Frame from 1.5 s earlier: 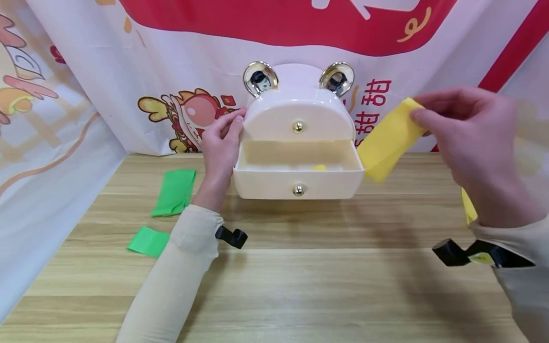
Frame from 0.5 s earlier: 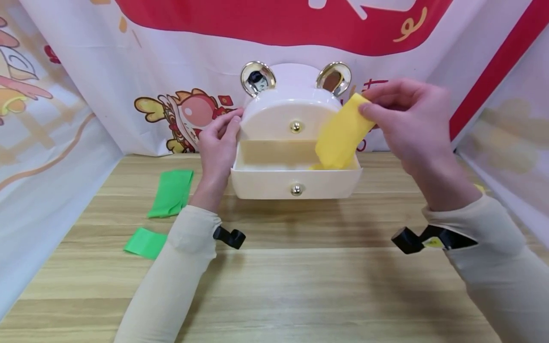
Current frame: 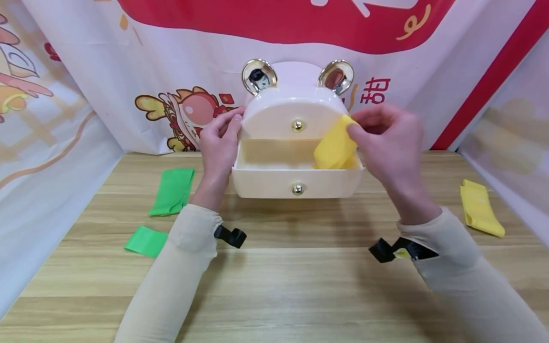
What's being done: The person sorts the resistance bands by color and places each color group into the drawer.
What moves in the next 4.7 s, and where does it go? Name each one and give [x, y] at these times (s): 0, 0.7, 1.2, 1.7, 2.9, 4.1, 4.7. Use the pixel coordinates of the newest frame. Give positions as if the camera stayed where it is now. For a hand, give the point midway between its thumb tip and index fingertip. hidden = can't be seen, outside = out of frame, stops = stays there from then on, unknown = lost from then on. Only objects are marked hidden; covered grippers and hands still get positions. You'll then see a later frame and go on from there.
yellow resistance band: [336, 146] [304, 153] [289, 152] hidden [321, 164] stops
right hand: [344, 115] [305, 141] [283, 150] [279, 148] [427, 146] [468, 204] unknown

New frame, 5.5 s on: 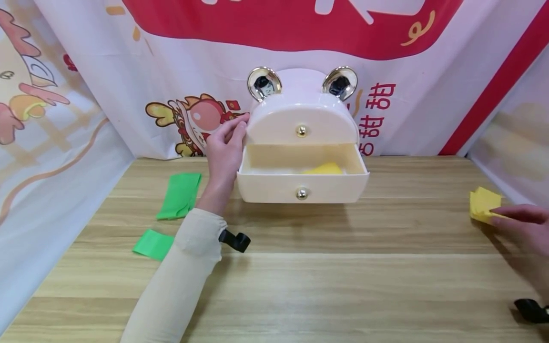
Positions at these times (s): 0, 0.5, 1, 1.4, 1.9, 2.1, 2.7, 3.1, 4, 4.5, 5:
yellow resistance band: [486, 205] [476, 211] [455, 204] [427, 204] [414, 171] [405, 154] [376, 121] [323, 125] [274, 144] [290, 162] [312, 168]
right hand: [482, 212] [472, 196] [461, 186] [444, 178] [431, 140] [423, 116] [389, 76] [333, 81] [279, 117] [302, 144] [329, 151]

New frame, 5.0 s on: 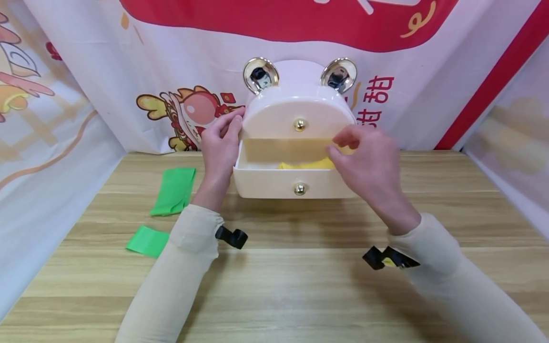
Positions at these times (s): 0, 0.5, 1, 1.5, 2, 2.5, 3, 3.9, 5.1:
cream rectangular drawer with gold knob: [299, 174] [299, 174] [299, 174] [300, 175] [302, 167] [299, 157] stops
left hand: [238, 111] [238, 111] [238, 111] [238, 112] [237, 112] [237, 112] [237, 112] [237, 112] [229, 139]
right hand: [327, 145] [344, 146] [308, 187] [294, 191] [296, 180] [293, 164] [292, 158] [347, 99] [336, 102]

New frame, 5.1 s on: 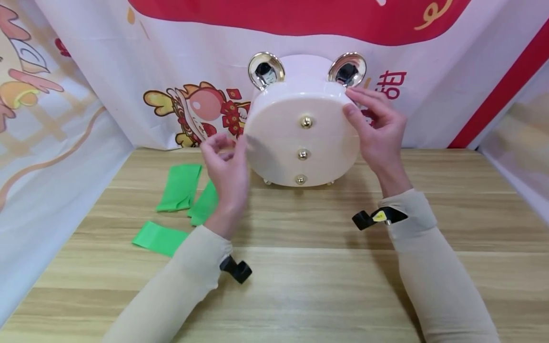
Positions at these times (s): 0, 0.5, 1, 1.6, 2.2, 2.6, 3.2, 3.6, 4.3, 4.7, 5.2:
cream curved drawer with gold knob: [300, 176] [300, 176] [301, 176] [301, 176] [302, 177] [302, 177] [303, 178] [304, 183] [306, 191] stops
left hand: [234, 136] [290, 183] [299, 179] [298, 178] [299, 181] [300, 180] [301, 181] [302, 189] [305, 203] [304, 207] [301, 209]

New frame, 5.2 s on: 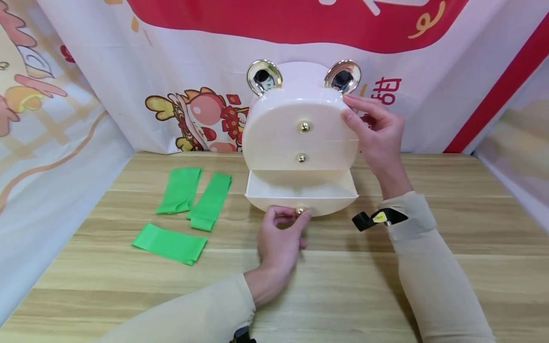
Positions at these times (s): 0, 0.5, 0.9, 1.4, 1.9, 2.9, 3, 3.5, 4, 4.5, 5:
green resistance band: [169, 244] [169, 244] [169, 244] [169, 244] [190, 253] [185, 244] [180, 241] [209, 223] [250, 189] [313, 161] [343, 159]
left hand: [298, 212] [278, 216] [226, 226] [201, 242] [197, 251] [190, 238] [189, 230] [197, 201] [245, 165] [307, 134] [337, 132]

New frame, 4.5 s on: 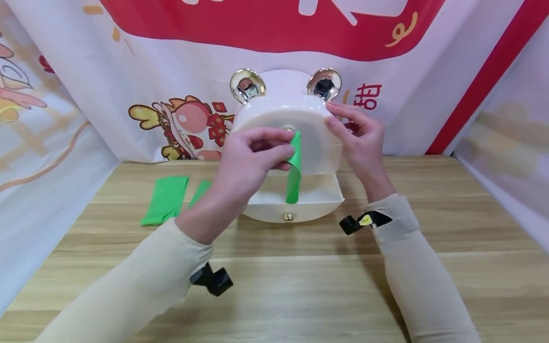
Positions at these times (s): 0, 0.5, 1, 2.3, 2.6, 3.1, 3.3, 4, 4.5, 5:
green resistance band: [294, 168] [325, 164] [325, 176] [292, 195] [287, 196] stops
green resistance band: [200, 194] [200, 194] [200, 194] [200, 194] [200, 194] [200, 194] [200, 194] [200, 194] [197, 206] [196, 200]
left hand: [291, 141] [320, 138] [321, 154] [280, 187] [267, 188] [235, 183] [214, 188] [184, 233] [186, 228] [191, 197]

